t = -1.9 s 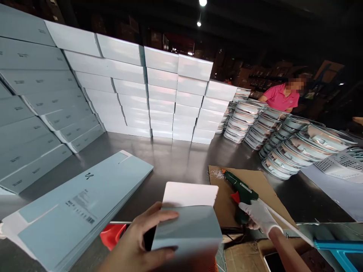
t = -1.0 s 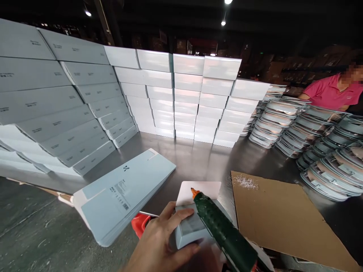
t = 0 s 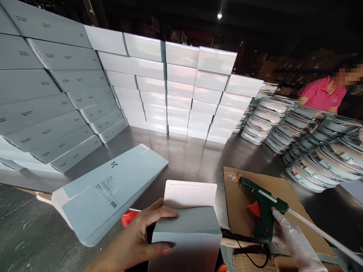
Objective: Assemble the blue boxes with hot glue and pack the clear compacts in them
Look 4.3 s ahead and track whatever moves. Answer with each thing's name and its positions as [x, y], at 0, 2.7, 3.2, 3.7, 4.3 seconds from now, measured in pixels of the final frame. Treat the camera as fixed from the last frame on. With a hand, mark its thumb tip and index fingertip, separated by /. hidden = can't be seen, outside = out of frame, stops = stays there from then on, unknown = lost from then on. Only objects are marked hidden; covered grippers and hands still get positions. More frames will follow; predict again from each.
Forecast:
light blue cardboard box: [186, 230] hidden hidden [196, 197] [190, 188]
clear oval compact: [349, 130] hidden [301, 114] [273, 158] [188, 174]

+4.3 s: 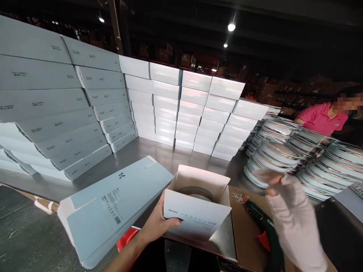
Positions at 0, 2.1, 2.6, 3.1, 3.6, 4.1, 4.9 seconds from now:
green hot glue gun: [264, 228] [245, 216] [276, 224] [280, 235] stops
light blue cardboard box: [197, 210] [204, 204] [205, 210] [207, 210] [204, 211] [228, 212] [255, 95]
left hand: [183, 219]/[180, 192] [199, 209]/[200, 192] [190, 218]/[196, 196] [192, 220]/[197, 199] [193, 218]/[198, 213] [193, 198]/[191, 179] [138, 173]/[136, 168]
right hand: [258, 190]/[263, 184] [230, 220]/[230, 218] [273, 224]/[265, 229] unknown

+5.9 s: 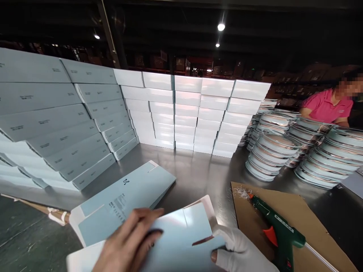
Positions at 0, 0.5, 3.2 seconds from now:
light blue cardboard box: [162, 242] [209, 209] [200, 248]
left hand: [159, 238]/[162, 216] [181, 209]/[180, 180] outside/[183, 238]
right hand: [208, 257]/[196, 252] [235, 210]/[246, 176] [285, 236]/[288, 242]

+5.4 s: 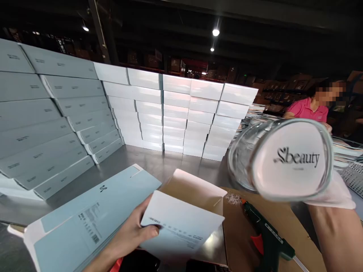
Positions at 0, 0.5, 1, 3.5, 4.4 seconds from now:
light blue cardboard box: [184, 219] [192, 221] [180, 220] [189, 217] [186, 217]
left hand: [159, 224]/[169, 198] [166, 228]/[173, 194] unknown

